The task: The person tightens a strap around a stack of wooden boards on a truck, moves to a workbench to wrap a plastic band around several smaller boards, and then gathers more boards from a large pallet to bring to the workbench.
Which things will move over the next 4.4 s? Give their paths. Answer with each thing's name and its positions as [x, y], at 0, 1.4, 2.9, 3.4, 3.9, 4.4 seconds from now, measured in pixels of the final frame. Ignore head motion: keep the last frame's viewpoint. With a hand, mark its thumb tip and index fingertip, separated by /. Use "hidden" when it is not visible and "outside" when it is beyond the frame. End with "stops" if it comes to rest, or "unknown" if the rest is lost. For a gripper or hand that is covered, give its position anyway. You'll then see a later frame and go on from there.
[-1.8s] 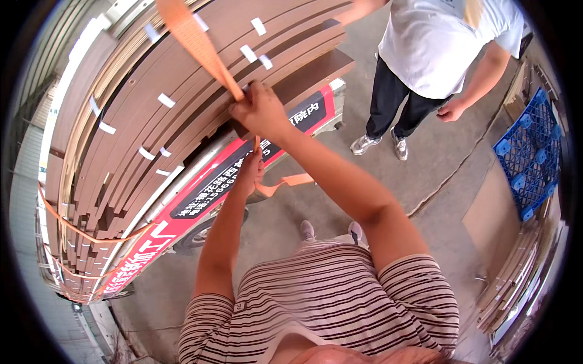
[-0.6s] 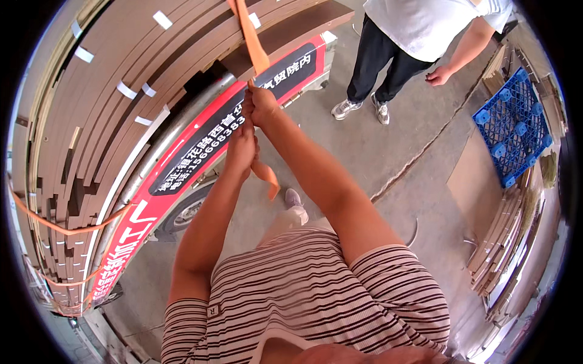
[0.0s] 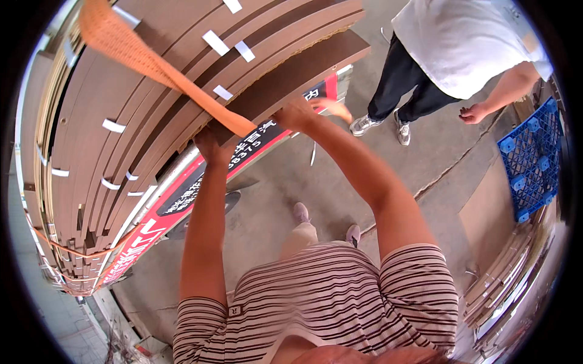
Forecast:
orange tie-down strap: [219, 112] [221, 100] [227, 75] [221, 77] [210, 82] [231, 46]
left hand: [235, 124]/[218, 117] [217, 137]/[218, 126] [237, 102]/[239, 92] [233, 105]/[240, 91] [231, 111]/[240, 89] [237, 101]/[259, 98]
right hand: [265, 112]/[263, 104] [278, 114]/[275, 130] [260, 100]/[260, 88] [256, 92]/[254, 92] [246, 86]/[246, 89] [264, 97]/[259, 98]

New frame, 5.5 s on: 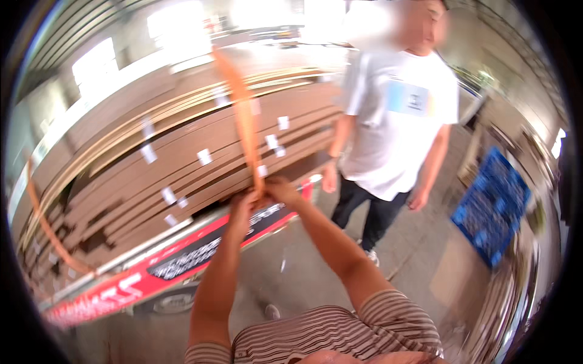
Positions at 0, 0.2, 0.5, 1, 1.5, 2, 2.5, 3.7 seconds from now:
orange tie-down strap: [253, 164] [254, 161] [257, 171] [248, 162] [259, 178] [256, 187] [262, 195] [238, 189]
left hand: [255, 193]/[261, 191] [257, 191]/[257, 191] [250, 193]/[253, 197] [249, 194]/[253, 197] [242, 232]/[254, 247] [242, 244]/[258, 256] [266, 255]/[266, 267] [253, 245]/[257, 247]
right hand: [262, 185]/[261, 189] [269, 180]/[267, 184] [292, 177]/[296, 170] [226, 114]/[235, 83] [246, 94]/[255, 72] [245, 101]/[250, 83] [262, 99]/[260, 79] [246, 221]/[251, 221]

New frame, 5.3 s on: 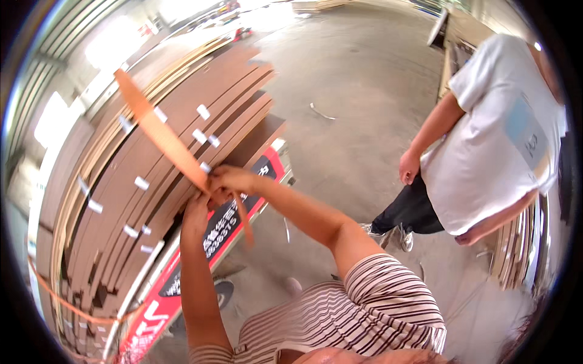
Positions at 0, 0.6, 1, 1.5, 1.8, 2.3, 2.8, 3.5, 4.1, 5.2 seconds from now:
orange tie-down strap: [189, 168] [200, 168] [206, 166] [205, 163] [201, 165] [203, 163] [206, 165] [208, 167] [200, 172] hidden
left hand: [208, 191]/[212, 186] [208, 195]/[210, 195] [224, 217]/[219, 212] [225, 218]/[224, 208] [207, 219]/[207, 212] [207, 220]/[208, 218] [238, 241]/[237, 238] [212, 198]/[213, 189] [249, 288]/[247, 285] [438, 346]/[456, 342]
right hand: [210, 188]/[210, 188] [234, 190]/[229, 196] [217, 193]/[217, 194] [217, 202]/[215, 202] [211, 200]/[212, 199] [215, 187]/[218, 190] [217, 208]/[220, 217] [228, 213]/[231, 213] [338, 264]/[341, 257] outside

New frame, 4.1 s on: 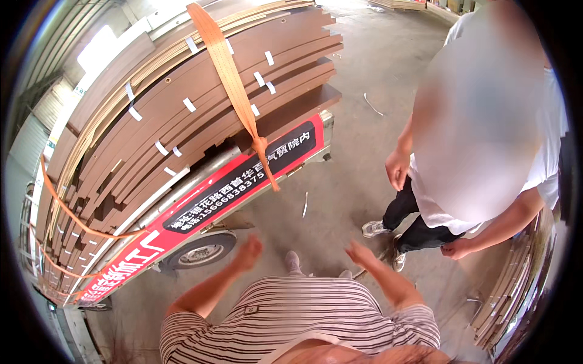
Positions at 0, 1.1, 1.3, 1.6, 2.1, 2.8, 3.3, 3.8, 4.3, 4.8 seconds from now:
left hand: [256, 242]/[254, 239] outside outside outside outside unknown
right hand: [345, 250]/[350, 245] outside outside outside outside unknown

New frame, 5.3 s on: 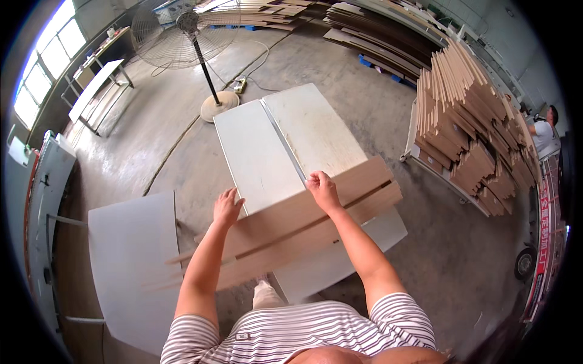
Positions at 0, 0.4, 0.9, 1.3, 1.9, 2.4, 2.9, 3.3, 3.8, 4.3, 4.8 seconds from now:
white plastic band: [284, 141] [284, 141] [266, 103] [316, 157] [346, 261] [353, 237] [268, 130] [324, 150] [325, 142] [309, 132] [307, 142]
right hand: [306, 181]/[312, 176] [282, 134]/[290, 129] [270, 112]/[276, 109] [345, 161]/[346, 157] [392, 348]/[394, 349] [359, 272]/[359, 273] [393, 258]/[373, 253] [355, 240]/[341, 247] [353, 240]/[343, 246] [335, 222]/[331, 228] [324, 230]/[329, 230]

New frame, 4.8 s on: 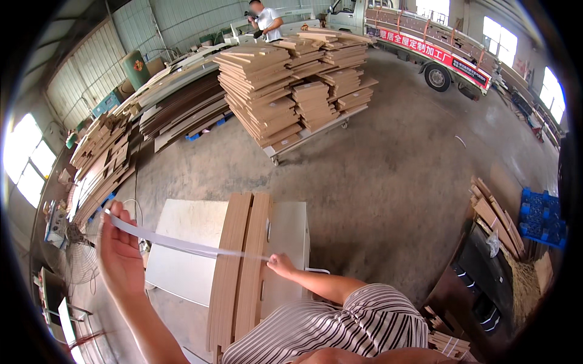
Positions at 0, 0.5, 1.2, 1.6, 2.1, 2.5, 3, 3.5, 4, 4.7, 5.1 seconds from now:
white plastic band: [169, 241] [219, 257] [228, 258] [228, 258] [228, 258] [228, 258] [228, 258] [229, 255] [243, 213] [248, 209] [247, 205]
bundle of narrow wooden boards: [237, 278] [237, 278] [237, 278] [237, 278] [237, 278] [237, 278] [236, 281] [236, 281] [240, 248] [245, 243] [244, 250]
left hand: [102, 219]/[113, 206] [188, 243]/[193, 240] [237, 312]/[227, 300] [237, 306]/[232, 296] [242, 307]/[232, 295] [243, 316]/[221, 304] [242, 354]/[209, 332] [235, 349]/[211, 326] [236, 307]/[216, 283] [232, 305]/[211, 284] [218, 282]/[217, 283]
right hand: [266, 264]/[270, 260] [294, 265]/[296, 257] [318, 270]/[321, 266] [308, 224]/[314, 204] [292, 119]/[311, 98] [253, 274]/[257, 274] [252, 326]/[264, 329] [251, 330]/[256, 331] [253, 292]/[264, 304] [349, 194]/[362, 186] [313, 247]/[313, 244]

